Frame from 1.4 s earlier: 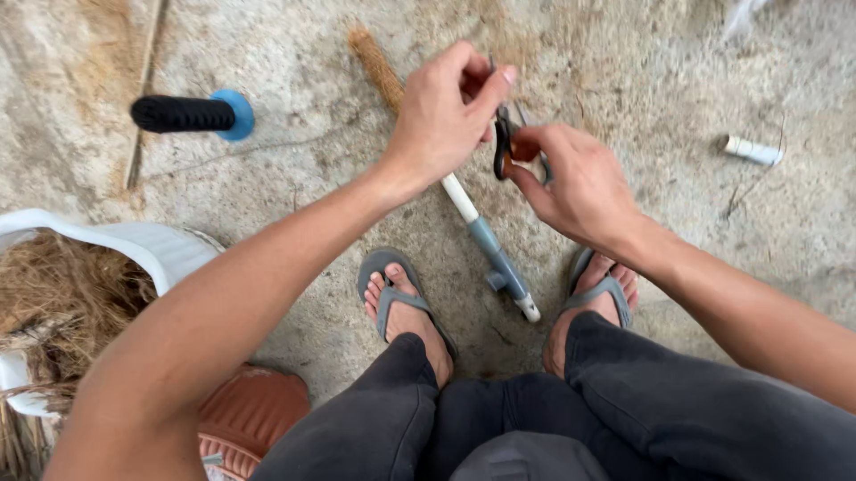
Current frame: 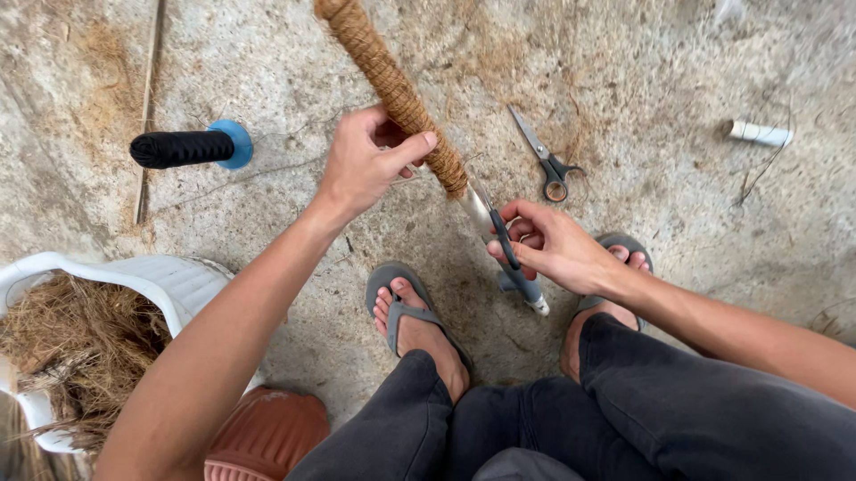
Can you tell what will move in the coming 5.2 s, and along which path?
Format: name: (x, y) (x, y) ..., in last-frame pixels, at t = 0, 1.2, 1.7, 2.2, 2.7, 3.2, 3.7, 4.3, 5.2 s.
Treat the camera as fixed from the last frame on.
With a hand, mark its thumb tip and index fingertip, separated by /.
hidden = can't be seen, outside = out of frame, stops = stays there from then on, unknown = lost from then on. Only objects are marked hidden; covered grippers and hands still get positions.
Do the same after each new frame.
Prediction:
coir-wrapped PVC pipe: (445, 168) (436, 160) (435, 159) (428, 156) (432, 159) (430, 160) (425, 153) (395, 124) (396, 132)
black-handled scissors with orange trim: (496, 218) (486, 217) (499, 207) (494, 206) (475, 205) (474, 205) (486, 202) (478, 206) (508, 148)
left hand: (429, 138)/(424, 135) (429, 149)/(431, 127) (426, 149)/(430, 126) (429, 151)/(429, 128) (430, 153)/(430, 127) (428, 153)/(429, 126) (420, 157)/(423, 126) (371, 104)/(368, 65) (355, 86)/(366, 66)
right hand: (490, 249)/(499, 234) (482, 249)/(493, 231) (495, 238)/(503, 222) (493, 242)/(501, 226) (475, 245)/(481, 223) (476, 243)/(479, 226) (487, 239)/(483, 222) (470, 243)/(477, 225) (523, 168)/(527, 133)

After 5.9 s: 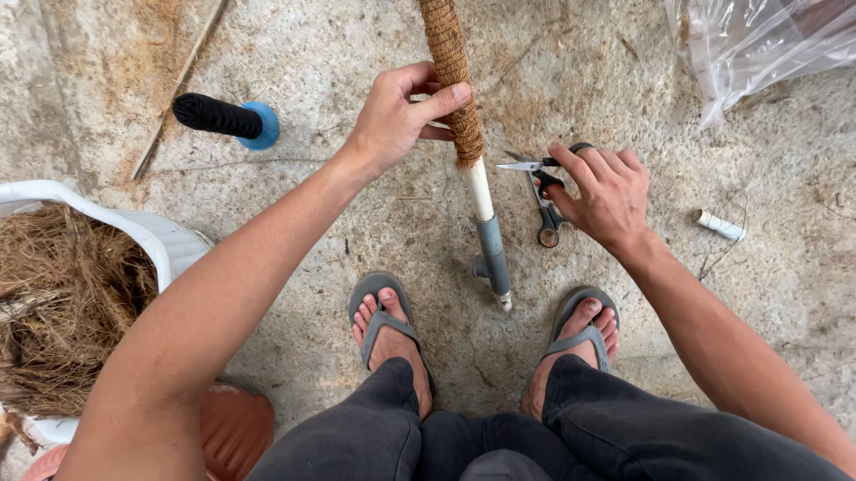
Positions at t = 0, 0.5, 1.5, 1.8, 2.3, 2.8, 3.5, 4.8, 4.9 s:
coir-wrapped PVC pipe: (465, 138) (474, 130) (562, 105) (538, 71) (526, 67) (551, 84) (539, 94) (529, 96) (530, 98)
black-handled scissors with orange trim: (538, 167) (529, 182) (545, 145) (558, 153) (585, 124) (594, 98) (601, 96) (601, 105) (588, 109)
left hand: (463, 88)/(464, 90) (469, 94)/(469, 94) (509, 204)/(512, 199) (491, 190)/(496, 195) (495, 173)/(506, 170) (507, 197)/(503, 186) (496, 189)/(496, 186) (483, 172)/(489, 182) (487, 175)/(491, 185)
right hand: (549, 187)/(554, 150) (537, 193)/(534, 169) (521, 171)/(531, 142) (546, 154)/(562, 117) (585, 154)/(614, 102) (607, 121)/(620, 92) (605, 116)/(624, 92) (603, 139)/(626, 98) (594, 139)/(618, 97)

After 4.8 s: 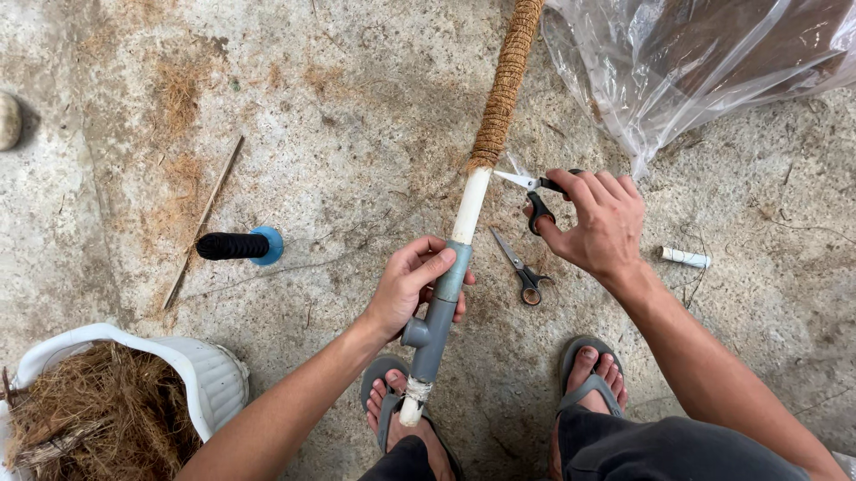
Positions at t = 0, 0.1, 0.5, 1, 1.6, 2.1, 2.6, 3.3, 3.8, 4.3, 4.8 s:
coir-wrapped PVC pipe: (475, 191) (476, 192) (477, 190) (478, 190) (482, 193) (467, 214) (479, 195) stops
black-handled scissors with orange trim: (535, 186) (525, 190) (525, 184) (521, 186) (526, 188) (528, 203) (541, 187) (533, 199) (546, 198) (541, 199) (535, 193)
left hand: (449, 252)/(458, 258) (454, 254)/(459, 260) (461, 260)/(458, 259) (469, 264)/(454, 257) (472, 271)/(455, 256) (469, 269)/(450, 238) (470, 268)/(457, 246) (464, 266)/(456, 246) (464, 266)/(455, 241) stops

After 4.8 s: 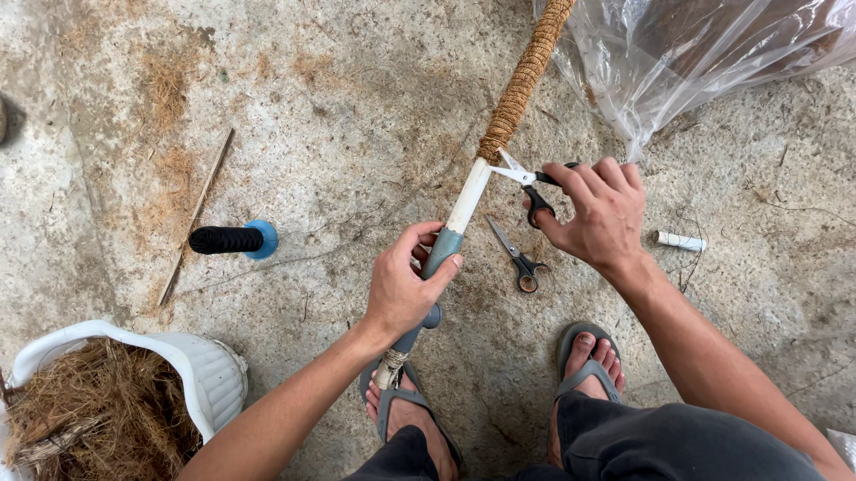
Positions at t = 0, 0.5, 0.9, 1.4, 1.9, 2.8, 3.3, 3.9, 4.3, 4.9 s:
black-handled scissors with orange trim: (528, 179) (538, 189) (525, 178) (531, 182) (520, 186) (530, 172) (531, 174) (534, 162) (531, 168) (543, 162)
left hand: (458, 261)/(444, 229) (443, 251)/(453, 233) (448, 255)/(462, 236) (446, 254)/(464, 245) (434, 255)/(465, 250) (449, 257)/(447, 233) (456, 263)/(448, 236) (457, 266)/(444, 238) (441, 255)/(441, 235) (448, 252)/(438, 228)
right hand: (541, 203)/(547, 173) (527, 212)/(549, 181) (523, 198)/(541, 170) (528, 199)/(545, 177) (512, 209)/(536, 173) (529, 196)/(543, 170) (534, 205)/(546, 175) (529, 187)/(543, 163) (530, 194)/(540, 168) (552, 182)/(557, 157)

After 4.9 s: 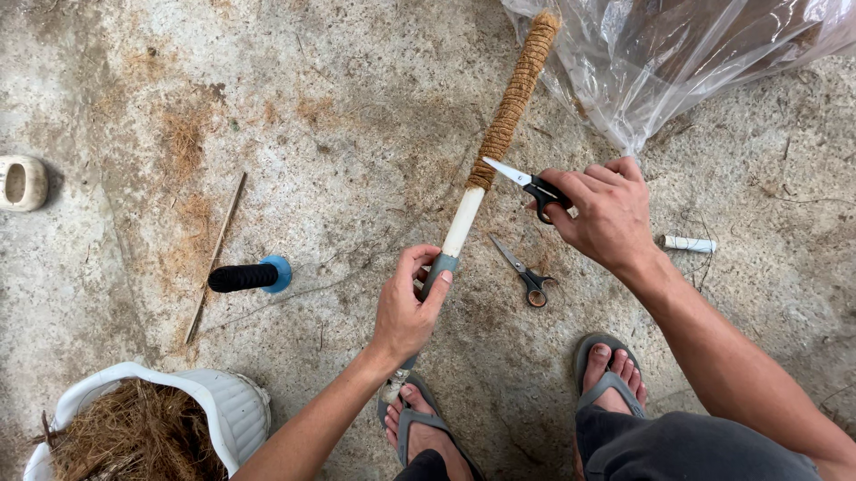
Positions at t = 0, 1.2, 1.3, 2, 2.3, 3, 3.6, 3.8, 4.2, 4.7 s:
coir-wrapped PVC pipe: (468, 207) (430, 193) (424, 188) (448, 205) (461, 212) (462, 217) (458, 224) stops
black-handled scissors with orange trim: (531, 183) (521, 195) (520, 197) (510, 203) (508, 199) (511, 204) (515, 200) (509, 209) stops
left hand: (447, 274)/(438, 252) (453, 282)/(446, 256) (446, 273)/(442, 248) (445, 268)/(454, 271) (454, 275)/(459, 268) (459, 281)/(454, 261) (462, 286)/(449, 268) stops
right hand: (542, 201)/(544, 177) (538, 221)/(535, 190) (536, 222)/(533, 191) (527, 227)/(521, 191) (526, 219)/(522, 190) (530, 229)/(528, 195) (534, 219)/(529, 196) (528, 235)/(528, 200) stops

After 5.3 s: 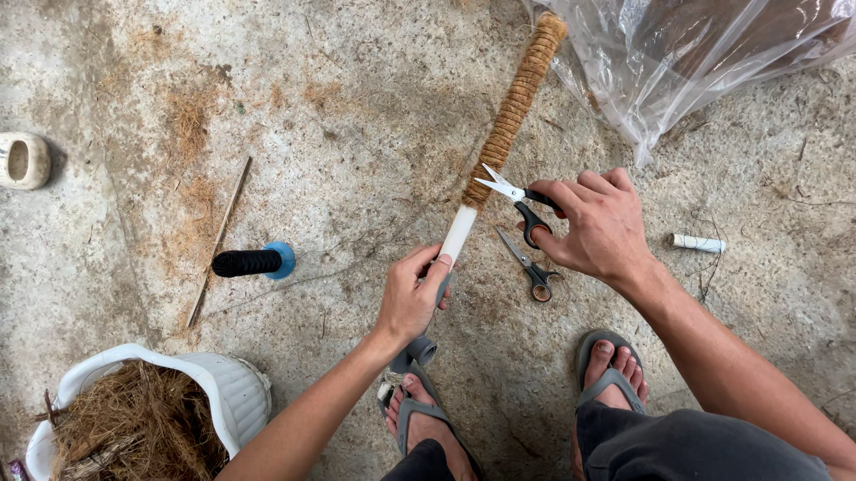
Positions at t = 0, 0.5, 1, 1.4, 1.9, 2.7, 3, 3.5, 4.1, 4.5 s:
coir-wrapped PVC pipe: (465, 216) (465, 222) (459, 225) (462, 226) (459, 226) (459, 224) (459, 224) (463, 235) stops
black-handled scissors with orange trim: (519, 196) (525, 193) (528, 188) (521, 187) (522, 190) (523, 192) (522, 186) (525, 192) (525, 190) (538, 184)
left hand: (450, 262)/(454, 253) (452, 266)/(451, 248) (452, 268)/(449, 249) (458, 275)/(449, 250) (459, 276)/(443, 249) (459, 279)/(439, 246) (457, 277)/(438, 243) (450, 277)/(446, 249) (457, 277)/(447, 244) (458, 278)/(446, 250)
right hand: (538, 228)/(534, 192) (545, 213)/(539, 190) (544, 222)/(542, 186) (540, 213)/(539, 184) (541, 224)/(540, 187) (541, 225)/(541, 188) (538, 211)/(540, 184) (536, 211)/(538, 187) (542, 224)/(544, 189) (555, 213)/(553, 183)

